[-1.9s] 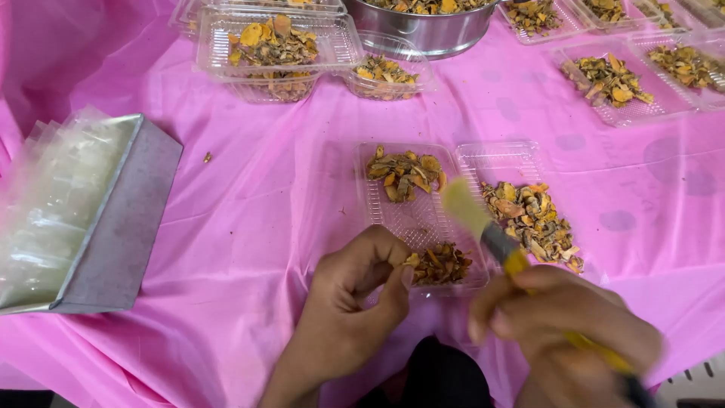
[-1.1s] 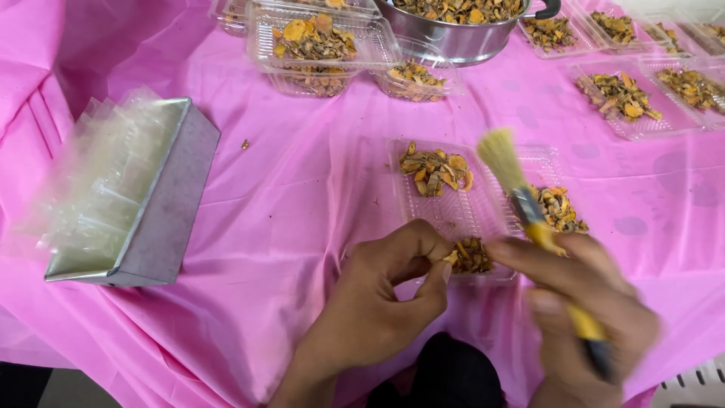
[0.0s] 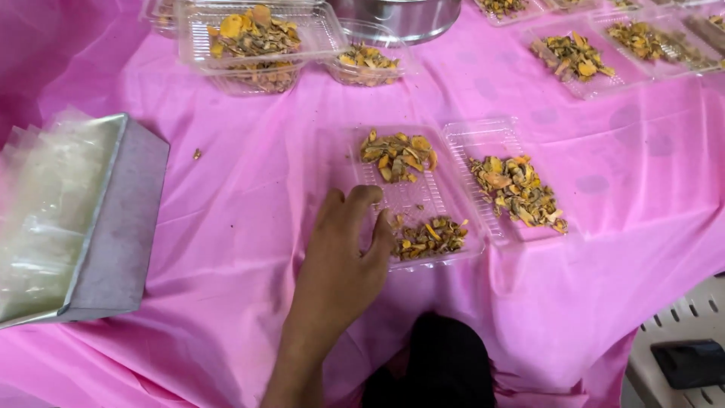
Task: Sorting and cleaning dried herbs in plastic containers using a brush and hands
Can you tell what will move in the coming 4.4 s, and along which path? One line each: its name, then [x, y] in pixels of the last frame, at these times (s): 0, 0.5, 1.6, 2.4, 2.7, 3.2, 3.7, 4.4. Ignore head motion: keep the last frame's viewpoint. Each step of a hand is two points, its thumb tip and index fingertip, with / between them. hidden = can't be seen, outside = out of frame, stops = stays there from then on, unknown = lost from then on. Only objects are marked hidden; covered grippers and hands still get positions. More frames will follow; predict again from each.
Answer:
yellow-handled paintbrush: [504, 194] [546, 247] [468, 234] [494, 208] [472, 235] [465, 203] [451, 207] [450, 203]
left hand: [386, 223]/[383, 197] [379, 229]/[380, 212] [368, 221]/[376, 208] [377, 219]/[372, 203] [371, 220]/[374, 213] [371, 222]/[372, 215] [369, 221]/[371, 215] [377, 229]/[379, 219]
right hand: [518, 369]/[500, 350] [554, 284]/[551, 267] [476, 245]/[430, 242] [484, 221]/[450, 224] [464, 249]/[429, 250] [447, 241]/[430, 245] [431, 252]/[422, 255] [429, 255]/[426, 253]

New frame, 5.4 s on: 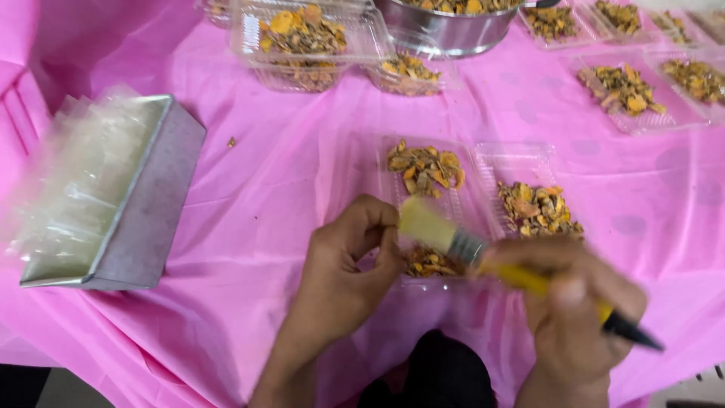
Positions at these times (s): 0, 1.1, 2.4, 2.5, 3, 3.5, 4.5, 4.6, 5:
yellow-handled paintbrush: [521, 274] [532, 291] [497, 256] [498, 256] [586, 333] [586, 308] [523, 235] [518, 229] [499, 207]
small brown dried herb sliver: [397, 230] [408, 218] [454, 258] [457, 262] [433, 243] [416, 231] hidden hidden hidden
left hand: [397, 242]/[400, 237] [397, 228]/[401, 237] [442, 261]/[445, 249] [445, 264]/[448, 264] [430, 253]/[420, 268] [414, 242]/[409, 257] [405, 232]/[408, 209] [405, 233]/[409, 215] [399, 234]/[403, 212]
right hand: [575, 294]/[509, 257] [544, 321]/[500, 276] [472, 268]/[466, 257] [471, 271]/[465, 261] [599, 313]/[539, 307] [567, 293]/[540, 272] unknown

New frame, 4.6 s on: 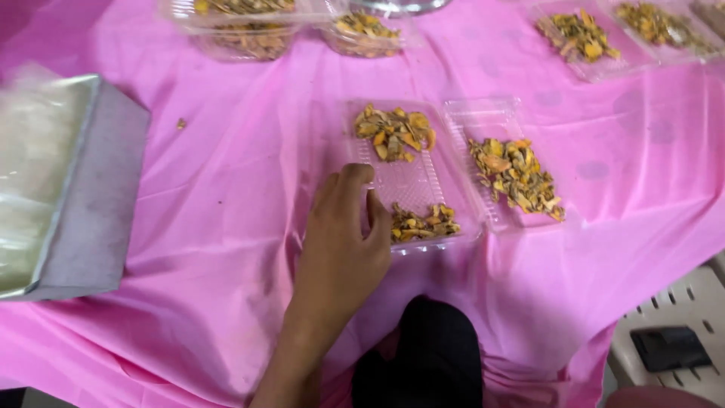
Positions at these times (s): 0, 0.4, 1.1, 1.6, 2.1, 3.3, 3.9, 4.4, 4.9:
yellow-handled paintbrush: [483, 183] [462, 162] [458, 171] [465, 171] [461, 184] [420, 210] [506, 274] [498, 284] [429, 175]
small orange dried herb slice: hidden hidden [411, 209] [409, 202] [381, 202] [391, 200] [368, 182] [367, 186] [379, 194]
left hand: [371, 203]/[373, 184] [365, 205]/[367, 182] [386, 218]/[387, 206] [407, 221]/[414, 219] [382, 227]/[374, 232] [391, 216]/[389, 222] [367, 204]/[365, 200] [365, 202]/[366, 206] [377, 209]/[372, 223]
right hand: [586, 361]/[535, 328] [425, 218]/[404, 210] [419, 206]/[412, 207] [414, 201]/[415, 204] [427, 202]/[412, 201] [408, 215]/[395, 209] [484, 269]/[457, 261] [471, 288]/[448, 280] [426, 211]/[407, 200]

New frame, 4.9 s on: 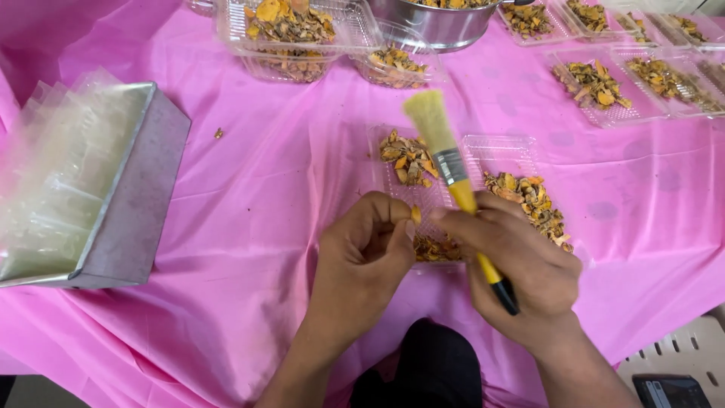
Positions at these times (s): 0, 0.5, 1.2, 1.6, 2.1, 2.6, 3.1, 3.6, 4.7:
yellow-handled paintbrush: [466, 202] [471, 210] [553, 277] [499, 279] [446, 180] [483, 174] [473, 196] [472, 196] [499, 214]
small orange dried herb slice: [416, 214] [445, 222] [398, 216] [384, 210] hidden hidden hidden hidden hidden
left hand: [412, 227]/[407, 239] [419, 230]/[428, 222] [391, 230]/[390, 238] [379, 221]/[378, 230] [396, 220]/[400, 209] [394, 227]/[394, 231] [392, 228]/[394, 231] [394, 224]/[397, 222] [437, 250]/[445, 233]
right hand: [459, 234]/[444, 222] [454, 226]/[455, 210] [549, 295]/[503, 285] [506, 271]/[474, 254] [418, 193]/[416, 188] [470, 211]/[442, 215] [457, 247]/[454, 251] [458, 247]/[454, 253] [450, 235]/[453, 231]

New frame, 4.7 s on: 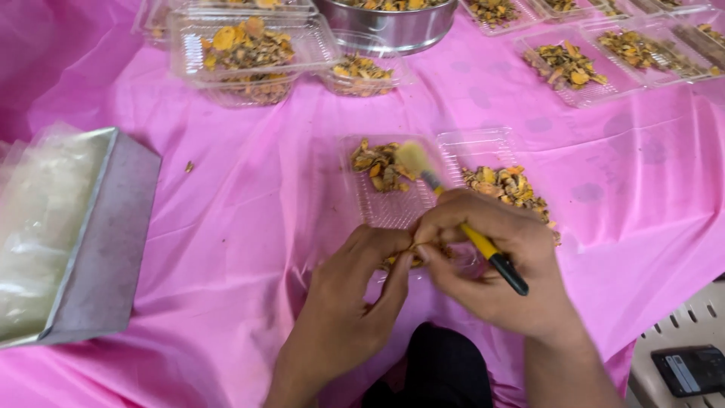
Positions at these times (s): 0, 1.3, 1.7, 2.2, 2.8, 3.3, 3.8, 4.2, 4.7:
yellow-handled paintbrush: [462, 219] [492, 288] [454, 231] [462, 241] [462, 246] [550, 285] [443, 225] [406, 225] [400, 109]
small orange dried herb slice: [413, 247] [371, 227] [418, 247] [427, 263] [423, 259] [389, 255] [406, 253] [378, 248] hidden
left hand: [408, 262]/[412, 245] [368, 231]/[375, 248] [411, 255]/[412, 268] [417, 269]/[426, 251] [417, 272]/[418, 276] [387, 264]/[379, 277] [399, 269]/[387, 281] [384, 254]/[369, 277] [369, 236]/[368, 207]
right hand: [417, 246]/[417, 242] [514, 295]/[482, 268] [423, 258]/[427, 240] [436, 263]/[432, 247] [441, 258]/[435, 249] [563, 303]/[552, 268] [419, 247]/[412, 232] [382, 252]/[377, 238] [381, 127]/[375, 125]

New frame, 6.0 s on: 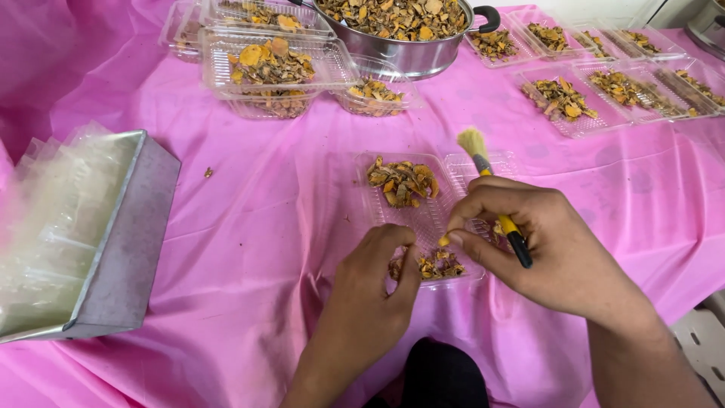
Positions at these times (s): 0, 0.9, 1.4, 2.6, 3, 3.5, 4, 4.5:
yellow-handled paintbrush: [496, 198] [486, 218] [528, 287] [460, 246] [484, 251] [537, 257] [521, 295] [458, 214]
small yellow dried herb slice: [444, 240] [419, 255] [403, 237] [424, 267] [445, 264] [415, 250] [392, 235] [417, 237]
left hand: [416, 252]/[417, 251] [412, 266]/[408, 273] [401, 250]/[399, 257] [410, 270]/[414, 284] [437, 272]/[445, 266] [413, 260]/[414, 260] [391, 247]/[396, 253] [414, 254]/[414, 250]
right hand: [458, 240]/[446, 238] [467, 230]/[445, 211] [548, 294]/[491, 287] [447, 269]/[437, 250] [453, 263]/[454, 253] [536, 262]/[527, 228] [525, 284]/[509, 265] [425, 244]/[426, 229]

